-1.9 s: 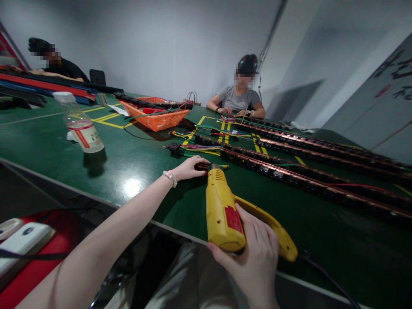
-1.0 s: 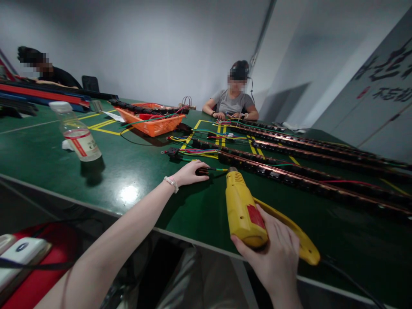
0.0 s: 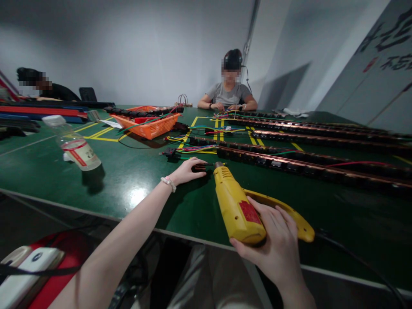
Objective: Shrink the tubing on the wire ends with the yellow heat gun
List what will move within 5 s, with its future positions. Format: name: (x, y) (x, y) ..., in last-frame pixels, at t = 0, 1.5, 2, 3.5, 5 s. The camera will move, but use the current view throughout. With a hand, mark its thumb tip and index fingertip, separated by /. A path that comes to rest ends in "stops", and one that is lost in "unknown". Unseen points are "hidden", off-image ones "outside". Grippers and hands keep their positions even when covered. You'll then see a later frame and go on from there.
yellow heat gun: (241, 210) (263, 206) (265, 207) (258, 205) hidden
black connectors with short wires: (192, 164) (148, 154) (145, 154) (151, 147) (151, 147)
long black socket strip with red and green wires: (286, 157) (286, 157) (286, 157) (299, 168) (298, 167)
left hand: (206, 174)/(209, 164) (153, 152)/(146, 148) (149, 152)/(143, 148) (258, 146)/(248, 142) (311, 169)/(302, 148)
right hand: (233, 235)/(249, 201) (250, 233)/(271, 199) (251, 237)/(273, 200) (284, 227)/(264, 206) unknown

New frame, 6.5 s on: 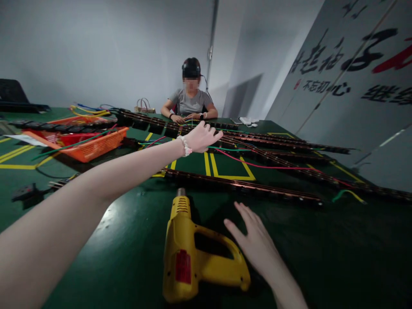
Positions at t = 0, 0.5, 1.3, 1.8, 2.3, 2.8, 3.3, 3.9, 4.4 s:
long black socket strip with red and green wires: (235, 145) (237, 146) (252, 130) (271, 117) (226, 164) (227, 179) (218, 179) (215, 166) (209, 162)
shorter black socket strip with copper rails: (237, 186) (236, 169) (234, 171) (232, 171) (229, 161) stops
left hand: (209, 147)/(223, 131) (215, 152)/(227, 136) (224, 133)/(244, 116) (244, 127)/(261, 101) (206, 168)/(217, 155) (201, 187)/(210, 175) (182, 184)/(182, 174) (183, 170)/(183, 161) (182, 163)/(183, 156)
right hand: (230, 219)/(237, 202) (222, 184)/(237, 172) (233, 174)/(243, 169) (233, 172)/(241, 169) (227, 200)/(223, 191) (199, 286)/(195, 251) (207, 235)/(203, 224) (209, 192)/(210, 188) (212, 194)/(213, 196)

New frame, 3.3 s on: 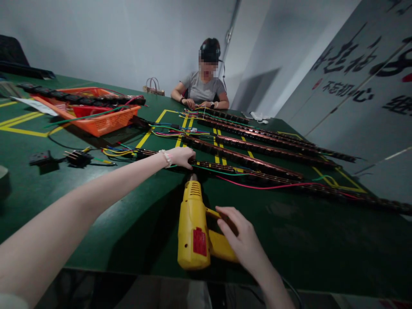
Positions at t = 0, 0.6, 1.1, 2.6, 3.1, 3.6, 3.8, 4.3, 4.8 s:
yellow heat gun: (197, 230) (199, 233) (199, 233) (194, 225) (148, 219) (124, 215) (141, 212) (178, 207) (160, 213)
long black socket strip with red and green wires: (229, 170) (227, 157) (223, 152) (224, 164) (214, 162) (217, 161) stops
left hand: (193, 170)/(192, 161) (194, 156)/(195, 148) (195, 150)/(197, 142) (144, 169)/(143, 170) (131, 168)/(132, 173) (127, 165)/(131, 168) (128, 167)/(131, 169) (125, 162)/(129, 170) (126, 161)/(124, 171)
right hand: (220, 219)/(214, 209) (218, 181)/(219, 177) (222, 183)/(222, 185) (181, 261)/(201, 215) (116, 259)/(147, 204) (86, 260)/(123, 199) (109, 251)/(141, 198) (170, 238)/(188, 206) (165, 237)/(176, 223)

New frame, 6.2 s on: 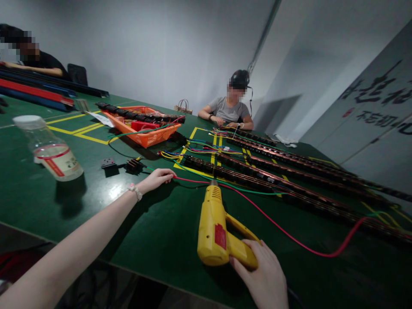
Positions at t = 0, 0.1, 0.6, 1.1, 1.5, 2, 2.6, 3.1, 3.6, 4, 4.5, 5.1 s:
yellow heat gun: (216, 227) (218, 226) (214, 223) (168, 225) (164, 224) (165, 224) (202, 225) (222, 224) (182, 223) (162, 224) (178, 231) (213, 237)
right hand: (231, 255)/(242, 242) (234, 255)/(245, 238) (198, 254)/(225, 220) (149, 268)/(184, 217) (151, 268)/(177, 217) (145, 271)/(177, 204) (196, 262)/(212, 208) (215, 248)/(233, 211) (168, 255)/(196, 207) (143, 267)/(176, 208) (166, 281)/(189, 213) (209, 275)/(222, 220)

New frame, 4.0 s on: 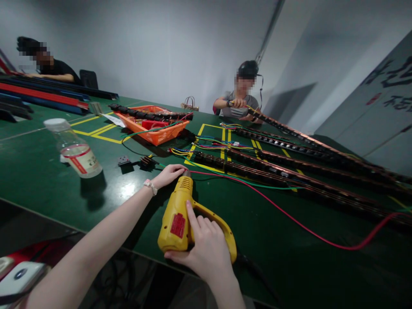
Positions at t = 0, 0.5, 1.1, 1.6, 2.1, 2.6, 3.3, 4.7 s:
yellow heat gun: (178, 217) (194, 223) (228, 230) (225, 223) (179, 218) (172, 219) (181, 230) (179, 229)
left hand: (186, 169)/(188, 171) (187, 174)/(191, 174) (186, 172)/(183, 179) (186, 173)/(180, 179) (183, 166)/(177, 175) (175, 163)/(172, 174) (179, 171)/(171, 179) (178, 168)/(170, 177)
right hand: (164, 256)/(190, 202) (186, 269)/(203, 207) (226, 265)/(236, 214) (218, 248)/(235, 209) (165, 253)/(191, 203) (158, 255)/(185, 204) (173, 277)/(191, 209) (199, 255)/(207, 239)

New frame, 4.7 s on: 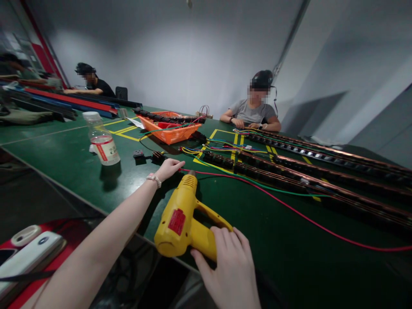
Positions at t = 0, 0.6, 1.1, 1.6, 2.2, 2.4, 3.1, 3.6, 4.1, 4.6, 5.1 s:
yellow heat gun: (180, 217) (174, 217) (218, 216) (221, 215) (173, 215) (176, 215) (226, 217) (232, 216) (193, 211) (176, 209) (200, 210)
right hand: (198, 246)/(208, 232) (194, 246)/(205, 229) (238, 249)/(247, 233) (240, 251)/(254, 236) (195, 242)/(205, 225) (198, 239)/(207, 223) (247, 246)/(257, 232) (254, 251)/(264, 236) (212, 240)/(224, 225) (195, 236)/(206, 221) (221, 237)/(231, 223)

